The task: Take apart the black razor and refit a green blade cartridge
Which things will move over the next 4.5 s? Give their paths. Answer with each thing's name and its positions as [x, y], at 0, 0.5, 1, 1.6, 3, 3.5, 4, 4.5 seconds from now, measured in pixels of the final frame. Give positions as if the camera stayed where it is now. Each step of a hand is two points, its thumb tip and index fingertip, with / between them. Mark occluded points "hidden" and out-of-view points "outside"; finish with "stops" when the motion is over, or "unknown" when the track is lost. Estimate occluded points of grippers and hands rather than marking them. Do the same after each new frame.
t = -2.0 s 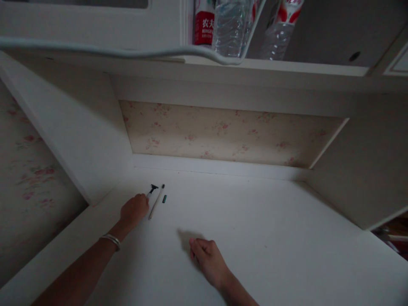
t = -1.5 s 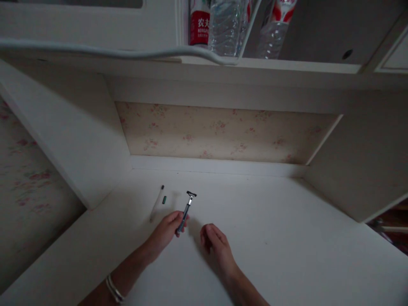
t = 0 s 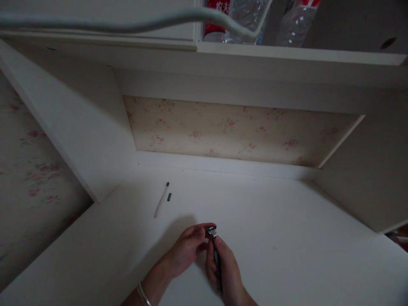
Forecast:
black razor handle: [217, 262] [217, 262] [221, 253] [219, 223] [206, 210] stops
green blade cartridge: [210, 229] [211, 231] [204, 220] [204, 225] [201, 224] [205, 227] [208, 229] [211, 235]
left hand: [205, 229]/[213, 226] [204, 230]/[213, 228] [199, 222]/[208, 221] [207, 231]/[203, 224] [205, 230]/[199, 218] [207, 234]/[203, 221] [209, 238]/[205, 222] [205, 234]/[211, 227]
right hand: [216, 236]/[211, 259] [217, 236]/[212, 257] [222, 232]/[211, 244] [215, 223]/[215, 222] [210, 212]/[207, 217] [208, 222]/[206, 229] [211, 225]/[208, 231] [213, 232]/[214, 237]

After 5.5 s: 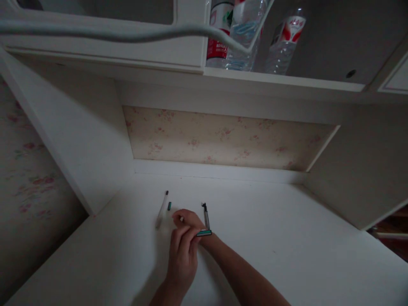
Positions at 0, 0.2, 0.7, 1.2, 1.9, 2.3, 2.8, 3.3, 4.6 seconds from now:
green blade cartridge: [203, 233] [202, 232] [200, 229] stops
white toothbrush: [162, 209] [162, 206] [164, 207] [211, 222] [212, 242] [210, 243] [207, 245] [212, 242] [208, 244]
right hand: [175, 220]/[171, 220] [162, 222]/[159, 216] [166, 218]/[162, 211] [206, 240]/[205, 231] [208, 242]/[207, 260] [207, 244]/[206, 262] [206, 245]/[204, 265] [209, 243]/[206, 262] [208, 242]/[205, 267]

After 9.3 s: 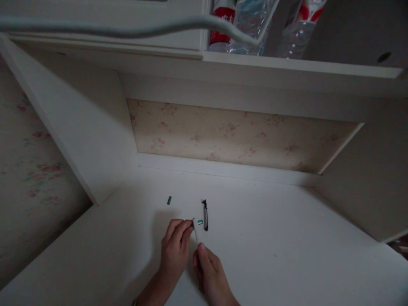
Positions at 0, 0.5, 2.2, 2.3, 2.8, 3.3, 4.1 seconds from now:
white toothbrush: [200, 244] [207, 239] [202, 244] [201, 245] [210, 238] stops
left hand: [188, 228]/[193, 223] [190, 227]/[193, 223] [189, 227]/[193, 222] [189, 227]/[192, 222] [189, 222]/[191, 219] [195, 223]/[196, 219] [193, 223]/[193, 221]
right hand: [201, 242]/[197, 265] [206, 239]/[201, 260] [202, 241]/[199, 265] [201, 243]/[198, 266] [209, 238]/[203, 258] stops

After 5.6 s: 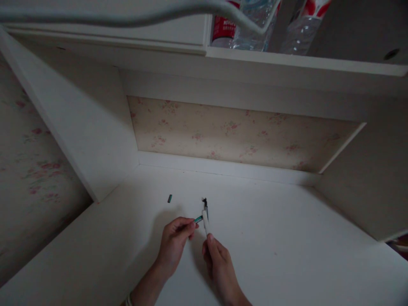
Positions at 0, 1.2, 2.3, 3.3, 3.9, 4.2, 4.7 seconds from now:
white toothbrush: [209, 236] [205, 238] [203, 240] [209, 236] [205, 239] [201, 243] [209, 236]

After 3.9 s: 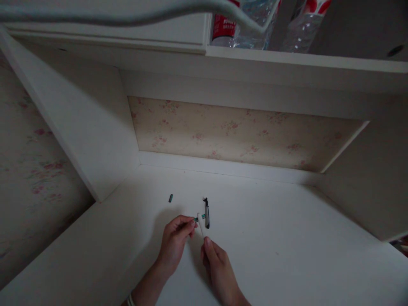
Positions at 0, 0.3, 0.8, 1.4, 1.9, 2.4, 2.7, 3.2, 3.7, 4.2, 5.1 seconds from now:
white toothbrush: [205, 238] [201, 242] [210, 235] [203, 240] [209, 235] [201, 242] [208, 236] [203, 241] [218, 232] [276, 226] [271, 231]
right hand: [206, 238]/[205, 259] [204, 239]/[202, 262] [209, 236]/[207, 257] [204, 239]/[203, 262] [208, 235]/[206, 256] [203, 239]/[202, 263] [207, 235]/[205, 256] [204, 237]/[203, 260] [219, 231]/[214, 237] [276, 228]/[272, 227] [257, 221]/[256, 219]

